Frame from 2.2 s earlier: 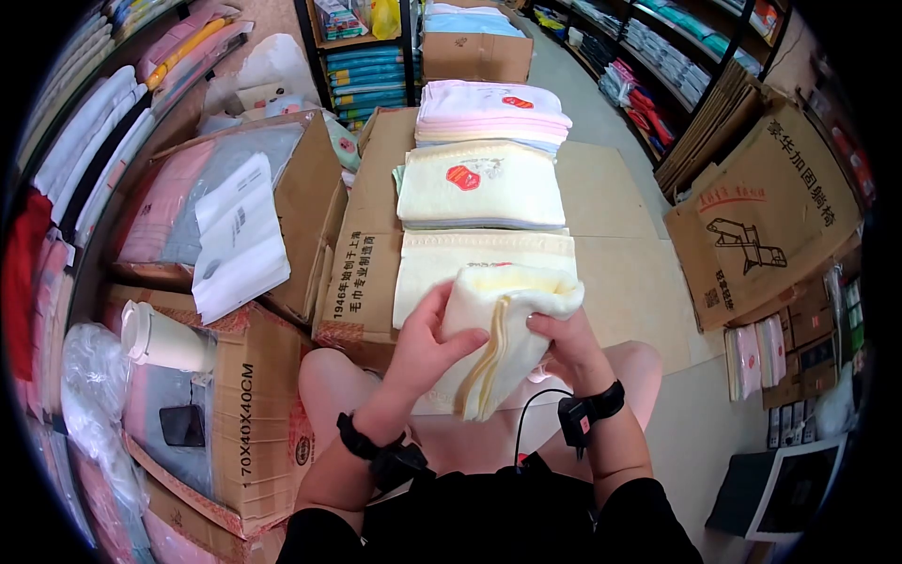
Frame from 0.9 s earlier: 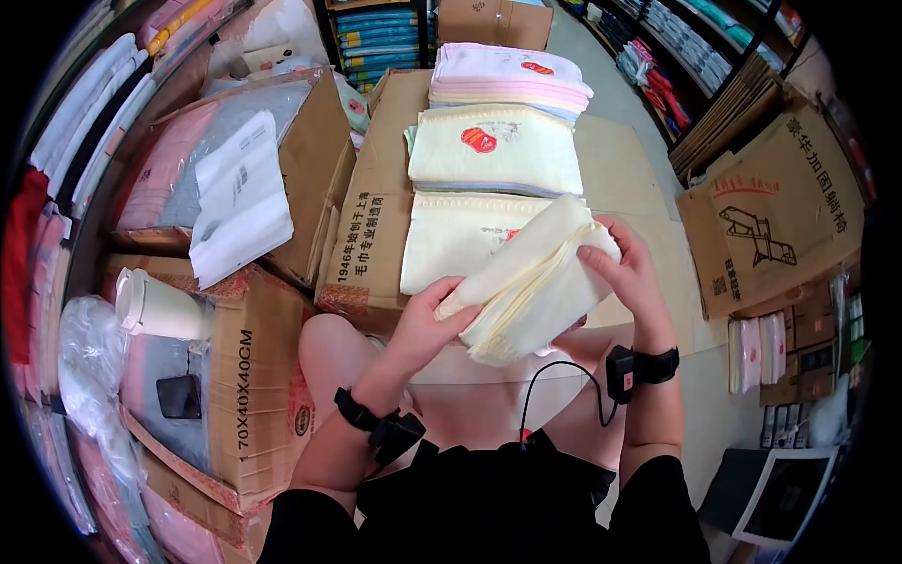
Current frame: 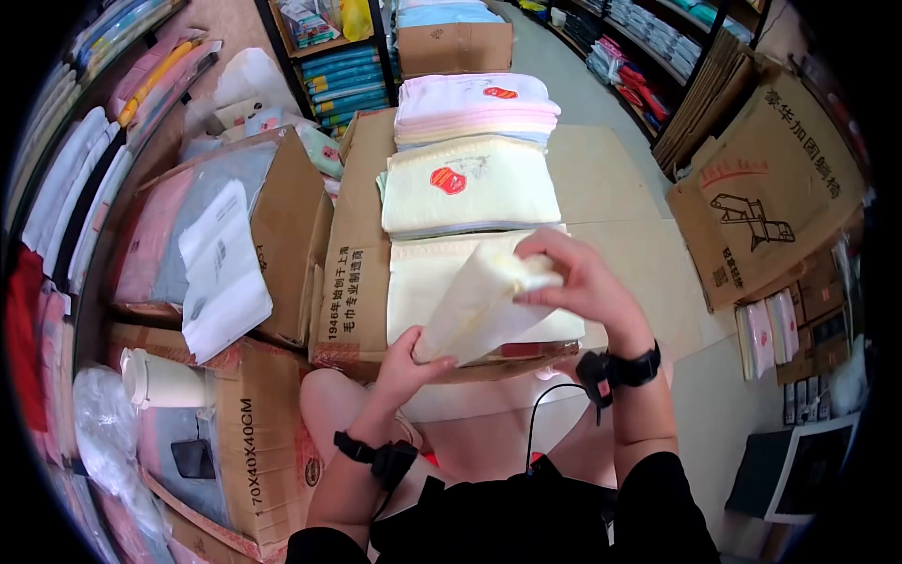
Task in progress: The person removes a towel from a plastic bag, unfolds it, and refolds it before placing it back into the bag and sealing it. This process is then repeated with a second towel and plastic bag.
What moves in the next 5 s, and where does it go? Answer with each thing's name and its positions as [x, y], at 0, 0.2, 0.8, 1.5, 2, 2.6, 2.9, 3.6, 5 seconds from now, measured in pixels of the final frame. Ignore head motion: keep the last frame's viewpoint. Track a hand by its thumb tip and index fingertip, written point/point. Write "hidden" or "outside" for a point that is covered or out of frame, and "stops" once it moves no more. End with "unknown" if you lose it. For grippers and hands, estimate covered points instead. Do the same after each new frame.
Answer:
pale yellow towel: [488, 302] [484, 340] [493, 330] [507, 349] [478, 336] [476, 281] [469, 278] [494, 277] [467, 278]
left hand: [450, 360]/[438, 325] [477, 345]/[479, 311] [470, 324]/[472, 300] [486, 367]/[472, 322] [452, 313]/[441, 285] [438, 286]/[428, 272] [427, 292]/[422, 283] [445, 290]/[439, 278] [281, 291]/[275, 287]
right hand: [521, 294]/[518, 256] [505, 339]/[503, 301] [510, 330]/[525, 304] [527, 358]/[529, 315] [506, 353]/[497, 298] [540, 263]/[525, 263] [542, 272]/[532, 251] [540, 263]/[547, 238] [470, 306]/[473, 271]

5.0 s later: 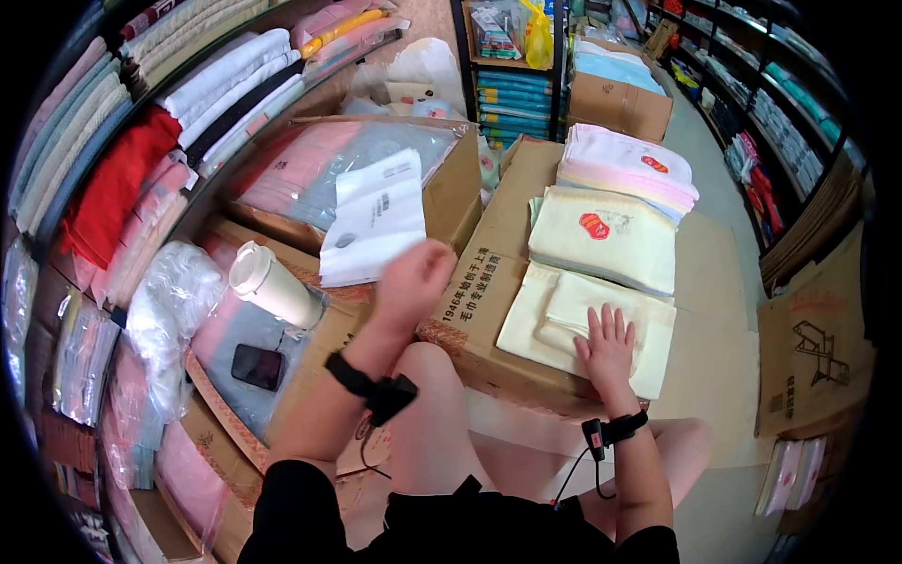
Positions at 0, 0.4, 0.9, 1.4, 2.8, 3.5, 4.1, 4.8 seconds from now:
pale yellow towel: [585, 313] [586, 316] [586, 316] [592, 317] [613, 324] stops
frosted plastic zip bag: [376, 217] [380, 209] [383, 210] [431, 235] [564, 385] [544, 324] [567, 365] [547, 330]
left hand: [451, 256]/[445, 251] [391, 248]/[393, 238] [381, 224]/[366, 233] [494, 236]/[487, 242] [559, 359]/[547, 359] [540, 309]/[538, 303] [600, 441]/[609, 432] [530, 350]/[535, 343]
right hand: [579, 337]/[594, 308] [580, 336]/[596, 308] [579, 336]/[595, 308] [588, 327]/[601, 305] [634, 345]/[622, 360] [582, 366]/[592, 364] [561, 376]/[561, 333] [538, 391]/[527, 368]

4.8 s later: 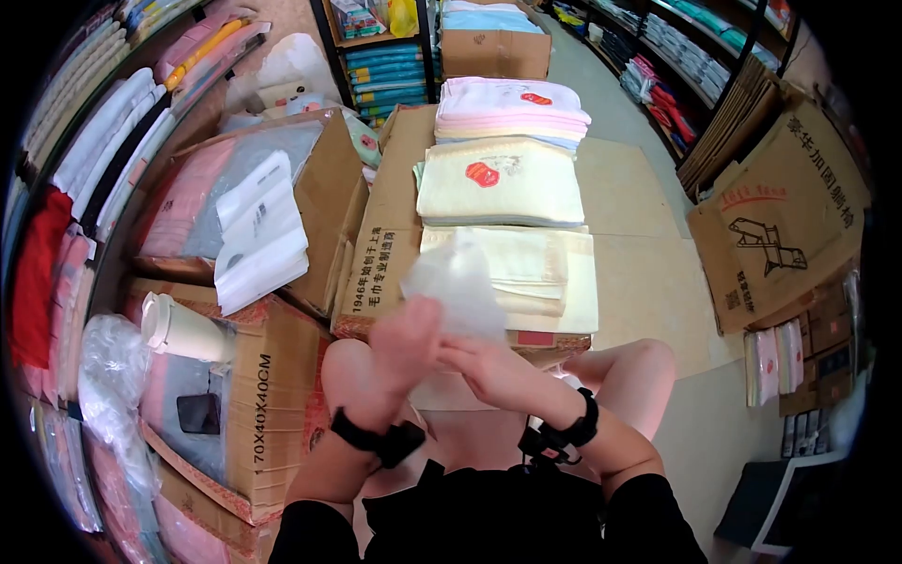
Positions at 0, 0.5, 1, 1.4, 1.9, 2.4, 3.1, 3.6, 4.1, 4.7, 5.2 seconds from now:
pale yellow towel: [519, 274] [499, 258] [503, 275] [505, 277] [540, 276] [523, 321] [508, 317] [504, 335] [527, 352] [515, 330] [511, 292]
frosted plastic zip bag: [454, 293] [395, 286] [390, 288] [394, 286] [390, 274] [466, 261] [457, 242] [427, 250] [474, 239] [461, 266] [449, 261]
left hand: [435, 320]/[436, 312] [385, 311]/[381, 304] [389, 313]/[385, 308] [398, 313]/[394, 308] [390, 294]/[384, 286] [470, 281]/[470, 272] [461, 312]/[455, 299] [489, 330]/[482, 313] [484, 312]/[465, 302] [492, 342]/[484, 344] [490, 302]/[481, 285]
right hand: [458, 359]/[439, 340] [502, 258]/[501, 226] [501, 278]/[484, 254] [485, 310]/[481, 251] [539, 266]/[524, 236] [538, 346]/[516, 280] [507, 338]/[521, 287] [500, 322]/[507, 252] [510, 315]/[500, 288] [505, 292]/[513, 265] [489, 289]/[481, 230]

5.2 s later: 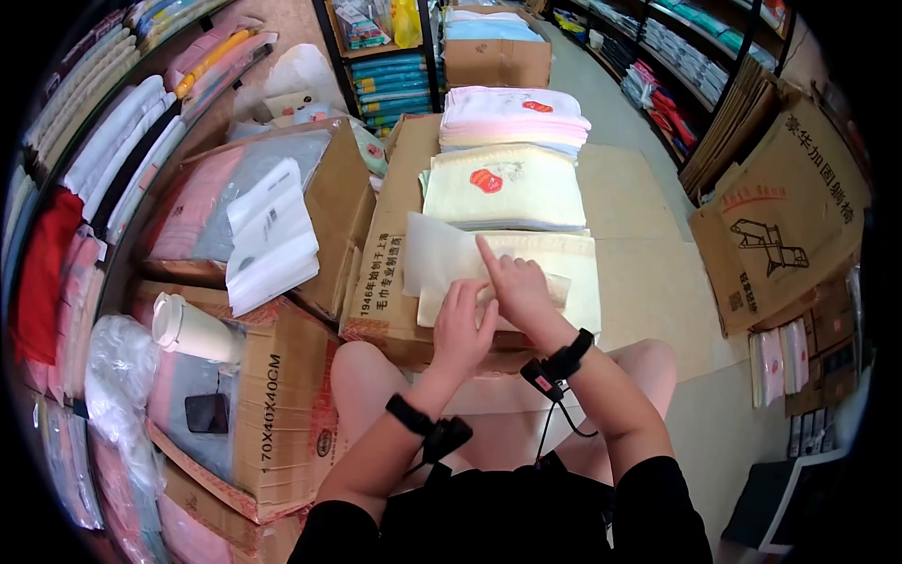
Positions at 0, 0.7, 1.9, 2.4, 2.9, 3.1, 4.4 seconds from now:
pale yellow towel: [514, 293] [505, 294] [474, 277] [499, 269] [509, 269] [490, 264] [503, 255]
frosted plastic zip bag: [454, 264] [448, 265] [439, 236] [473, 213] [478, 239] [478, 241] [488, 231]
left hand: [494, 302]/[485, 286] [487, 301]/[472, 294] [529, 295]/[522, 290] [470, 299]/[470, 303] [493, 338]/[488, 335] [507, 287]/[495, 276] [487, 307]/[467, 304]
right hand: [494, 292]/[485, 234] [530, 306]/[534, 280] [509, 311]/[514, 290] [533, 291]/[523, 276] [536, 294]/[540, 274] [512, 303]/[528, 269] [539, 285]/[535, 270]

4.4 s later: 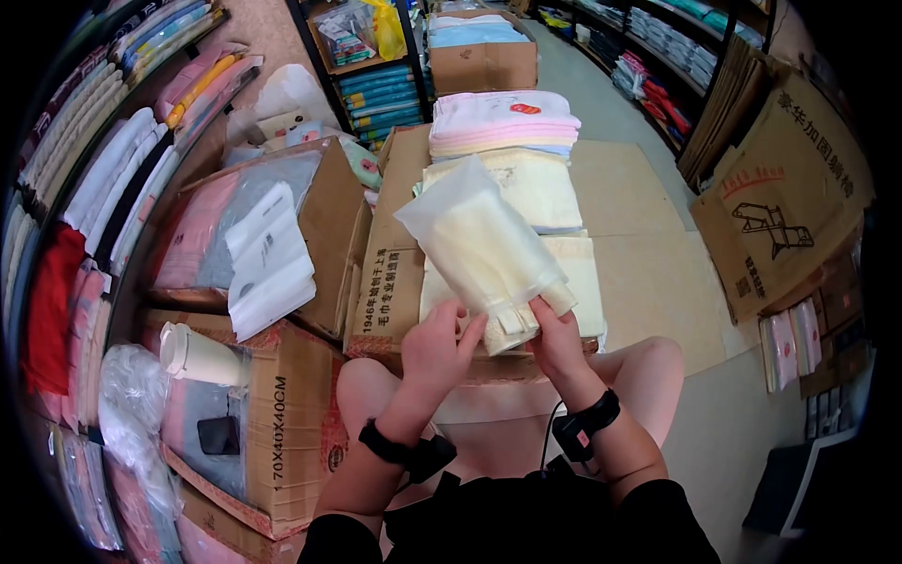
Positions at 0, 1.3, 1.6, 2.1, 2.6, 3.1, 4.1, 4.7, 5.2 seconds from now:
pale yellow towel: [496, 265] [466, 270] [474, 286] [503, 273] [515, 304] [491, 339] [480, 324] [484, 301] [489, 304]
frosted plastic zip bag: [479, 243] [465, 259] [477, 283] [503, 272] [517, 302] [497, 337] [480, 324] [484, 301] [492, 305]
left hand: [482, 319]/[462, 318] [502, 306]/[481, 301] [536, 361]/[531, 356] [513, 369]/[504, 366] [424, 283]/[405, 254] [444, 312]/[443, 285] [433, 317]/[434, 296] [488, 297]/[467, 265] [450, 287]/[418, 262]
right hand: [534, 292]/[530, 277] [505, 336]/[504, 303] [507, 340]/[506, 305] [533, 310]/[539, 287] [546, 315]/[544, 297] [535, 333]/[538, 313] [554, 291]/[547, 301] [539, 298]/[538, 302] [544, 311]/[543, 320]

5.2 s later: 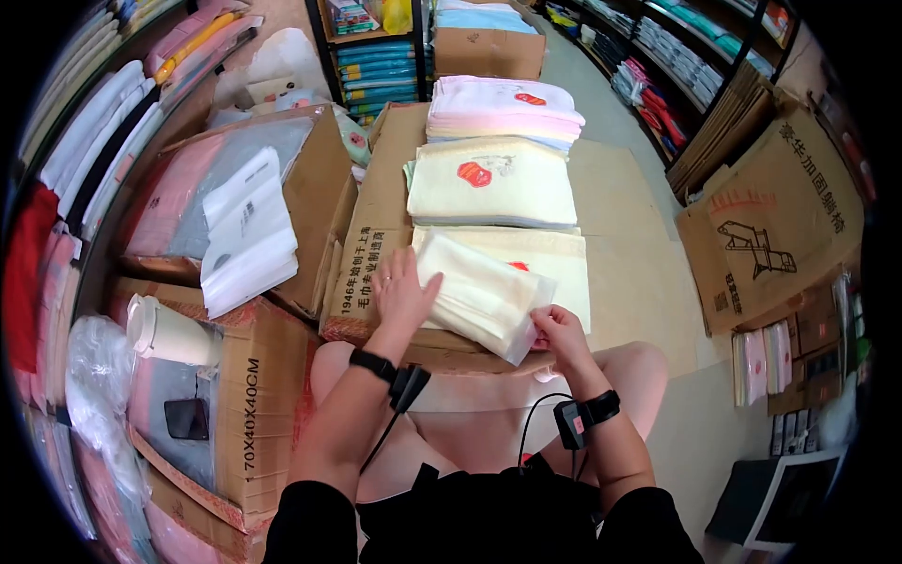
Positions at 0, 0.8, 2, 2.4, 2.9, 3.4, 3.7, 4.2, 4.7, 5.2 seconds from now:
pale yellow towel: [478, 295] [485, 286] [492, 372] [466, 312] [443, 296] [491, 338] [501, 352] [502, 356] [500, 368] [502, 358]
frosted plastic zip bag: [481, 296] [485, 279] [492, 358] [463, 302] [439, 289] [490, 328] [501, 342] [502, 346] [500, 358] [502, 348]
left hand: [438, 274]/[406, 244] [443, 274]/[455, 246] [450, 278]/[459, 273] [438, 287]/[440, 277] [404, 278]/[409, 266] [464, 314]/[454, 290] [464, 306]/[466, 293] [461, 309]/[470, 300] [464, 315]/[469, 315] [455, 318]/[462, 316]
right hand: [534, 307]/[532, 315] [560, 270]/[570, 235] [525, 287]/[514, 276] [510, 309]/[499, 308] [516, 348]/[502, 360] [523, 315]/[517, 285] [530, 317]/[524, 293] [545, 307]/[531, 299] [533, 317]/[524, 306] [560, 308]/[551, 302]

